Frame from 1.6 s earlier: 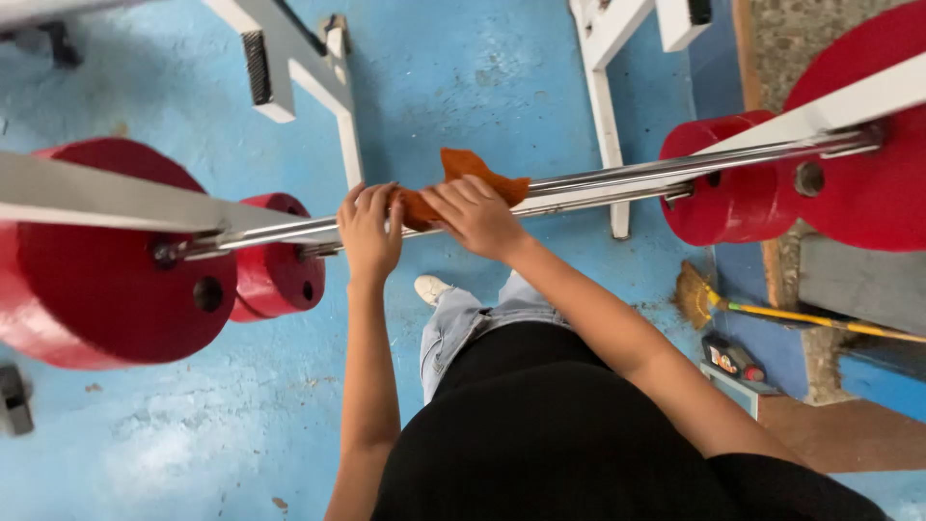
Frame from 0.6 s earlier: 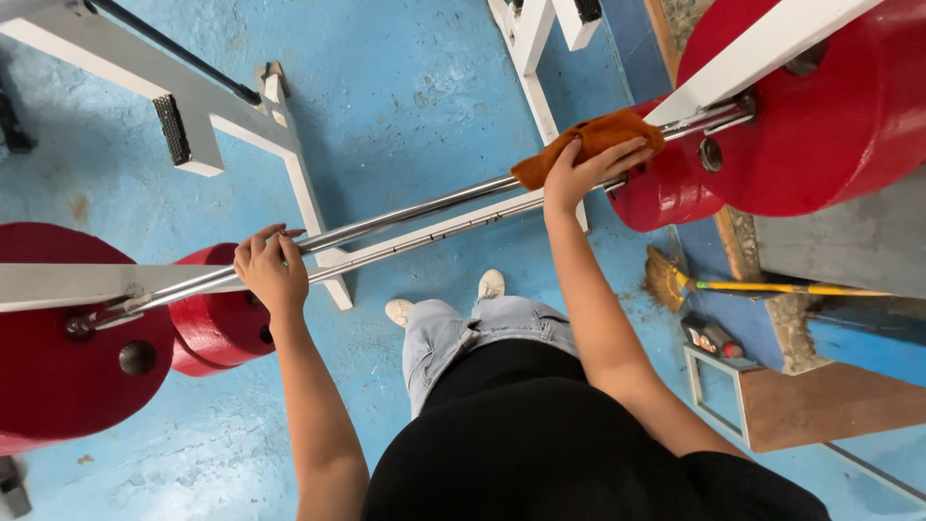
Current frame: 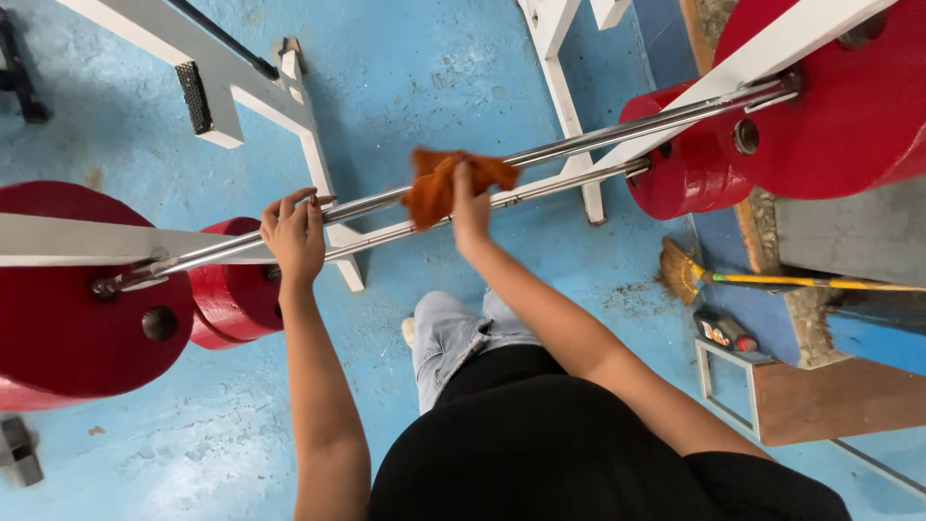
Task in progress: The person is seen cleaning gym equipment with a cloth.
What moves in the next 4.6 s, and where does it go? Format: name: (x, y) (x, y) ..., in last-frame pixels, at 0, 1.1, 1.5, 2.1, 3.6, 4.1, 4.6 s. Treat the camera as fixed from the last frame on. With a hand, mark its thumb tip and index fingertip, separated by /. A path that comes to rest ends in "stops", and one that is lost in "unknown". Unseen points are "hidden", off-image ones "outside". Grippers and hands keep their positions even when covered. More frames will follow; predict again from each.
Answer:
orange cleaning cloth: (451, 182) (815, 400) outside outside hidden outside outside
left hand: (311, 201)/(329, 203) (377, 143)/(376, 140) (366, 136)/(313, 121) (810, 180)/(831, 120) outside (887, 134)/(871, 116) (921, 155)/(916, 104)
right hand: (454, 156)/(464, 173) (827, 394)/(832, 364) outside (886, 377)/(919, 357) outside outside outside

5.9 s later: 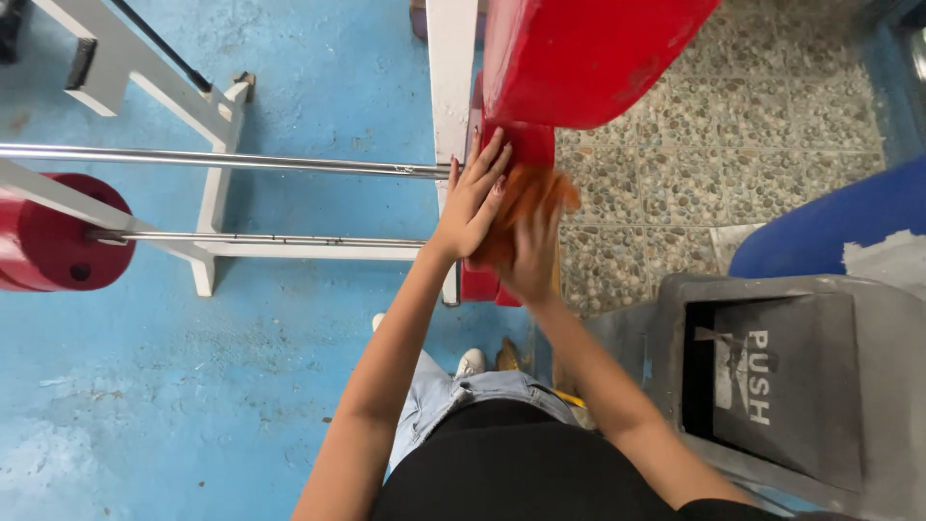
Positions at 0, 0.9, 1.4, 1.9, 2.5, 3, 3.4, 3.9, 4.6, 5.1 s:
orange cleaning cloth: (528, 205) (574, 167) (545, 261) (539, 118) (488, 129) (450, 243) (259, 382) outside outside outside
left hand: (507, 184)/(514, 144) (513, 195)/(522, 158) (503, 225)/(515, 192) (498, 242)/(506, 215) (480, 218)/(487, 197) (456, 319)/(454, 296) (240, 369)/(246, 369) outside/(8, 351) outside outside
right hand: (495, 244)/(505, 204) (547, 136)/(556, 115) (498, 332)/(483, 321) (534, 148)/(528, 112) (490, 146)/(501, 134) (438, 268)/(446, 235) (247, 384)/(268, 387) outside outside outside

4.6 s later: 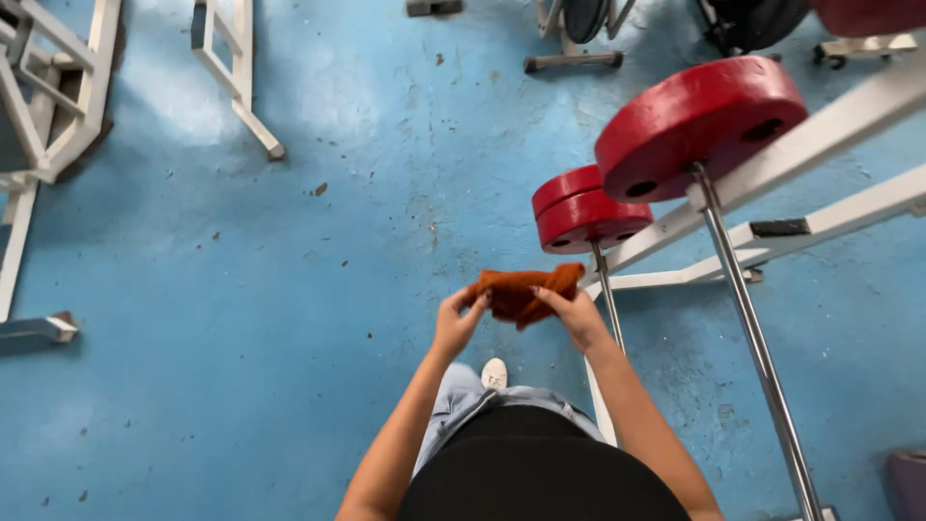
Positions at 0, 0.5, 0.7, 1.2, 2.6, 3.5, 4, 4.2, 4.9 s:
orange cleaning cloth: (524, 292) (432, 211) (422, 155) (411, 29) outside outside outside outside outside
left hand: (492, 297)/(492, 292) (389, 190)/(397, 191) (383, 134)/(388, 138) (384, 12)/(381, 11) outside outside outside outside outside
right hand: (529, 287)/(541, 278) (465, 199)/(461, 191) (455, 156)/(457, 152) (435, 21)/(433, 32) outside outside outside outside outside

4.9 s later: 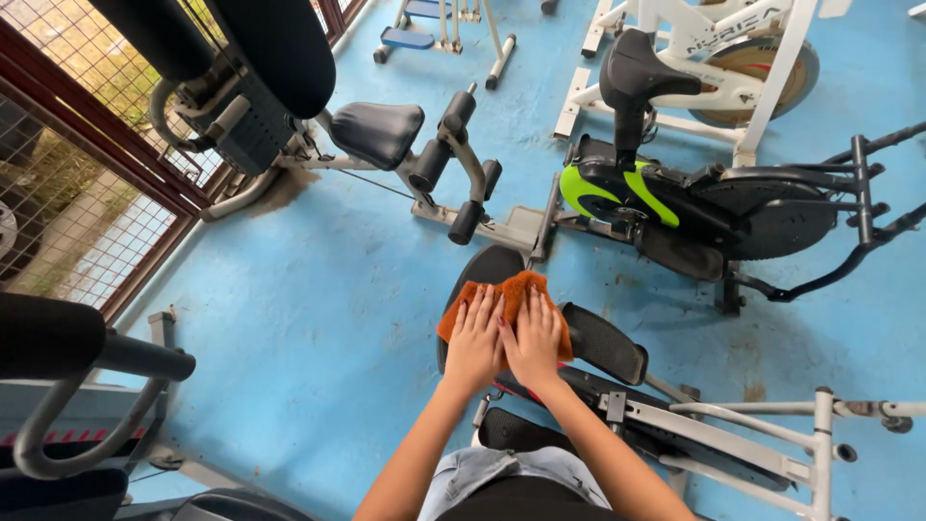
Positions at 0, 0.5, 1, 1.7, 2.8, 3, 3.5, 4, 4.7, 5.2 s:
orange cleaning cloth: (506, 311) (498, 314) (493, 284) (480, 279) (470, 298) (478, 315) (477, 322) (491, 299) stops
left hand: (505, 329)/(504, 294) (474, 314)/(450, 277) (452, 315)/(426, 289) (448, 312)/(427, 286) (460, 316)/(449, 286) (464, 319)/(454, 288) (474, 354)/(454, 320) (484, 295)/(471, 264) (490, 294)/(474, 265) (499, 286)/(486, 254)
right hand: (497, 322)/(520, 294) (491, 325)/(517, 287) (468, 285)/(494, 254) (440, 300)/(437, 276) (472, 348)/(466, 312) (511, 322)/(503, 299) (534, 295)/(528, 298) stops

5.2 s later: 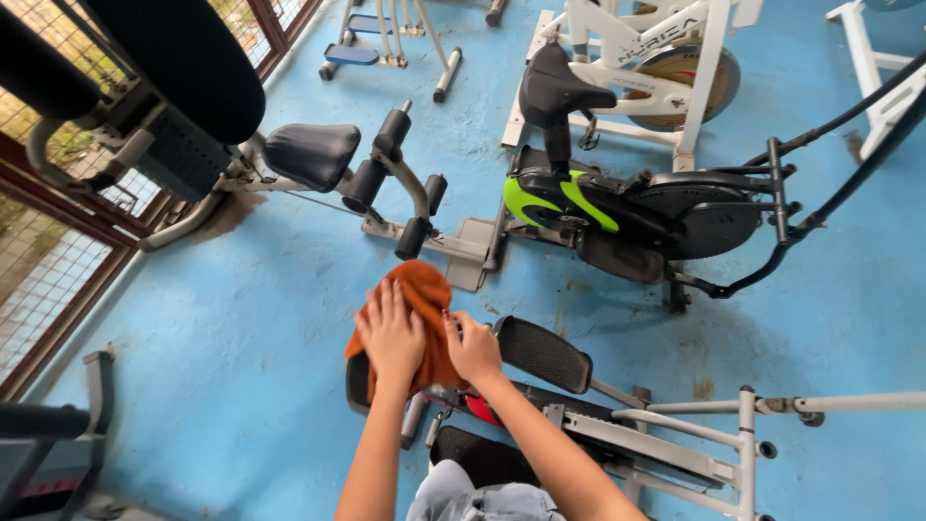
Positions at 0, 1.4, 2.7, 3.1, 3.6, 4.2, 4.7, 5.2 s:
orange cleaning cloth: (409, 326) (397, 346) (400, 347) (398, 364) (407, 363) (390, 350) (399, 322) (369, 356)
left hand: (414, 316)/(398, 284) (381, 352)/(354, 340) (367, 336)/(373, 356) (378, 382)/(354, 373) (388, 358)/(369, 355) (373, 347)/(362, 329) (388, 294)/(381, 278) (363, 348)/(347, 319)
right hand: (445, 317)/(449, 322) (447, 319)/(451, 319) (442, 329)/(457, 322) (446, 331)/(460, 320) (452, 333)/(465, 321) (447, 324)/(453, 323) (437, 332)/(444, 331) (430, 334)/(438, 339)

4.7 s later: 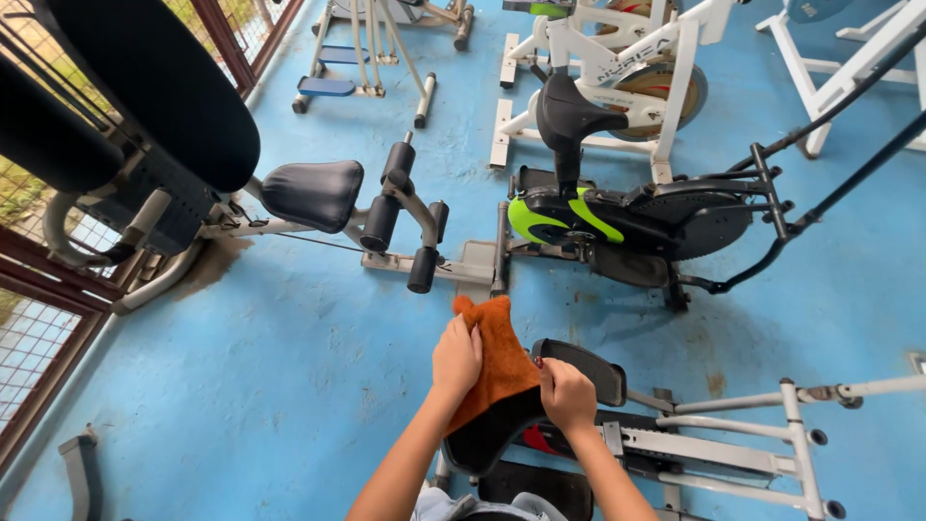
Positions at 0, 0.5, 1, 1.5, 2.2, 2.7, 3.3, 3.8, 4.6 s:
orange cleaning cloth: (492, 359) (473, 398) (471, 389) (489, 358) (483, 413) (486, 386) (486, 416) (477, 419) (510, 440)
left hand: (477, 332)/(463, 317) (466, 392)/(442, 364) (458, 392)/(439, 359) (479, 338)/(464, 313) (484, 430)/(469, 387) (505, 378)/(498, 337) (461, 359)/(478, 344) (451, 363)/(463, 343) (477, 375)/(484, 350)
right hand: (543, 365)/(541, 363) (535, 368)/(535, 371) (534, 368)/(535, 372) (537, 370)/(540, 373) (547, 381)/(545, 364) (541, 374)/(543, 355) (480, 417)/(503, 385) (486, 417)/(522, 400) (490, 455)/(545, 456)

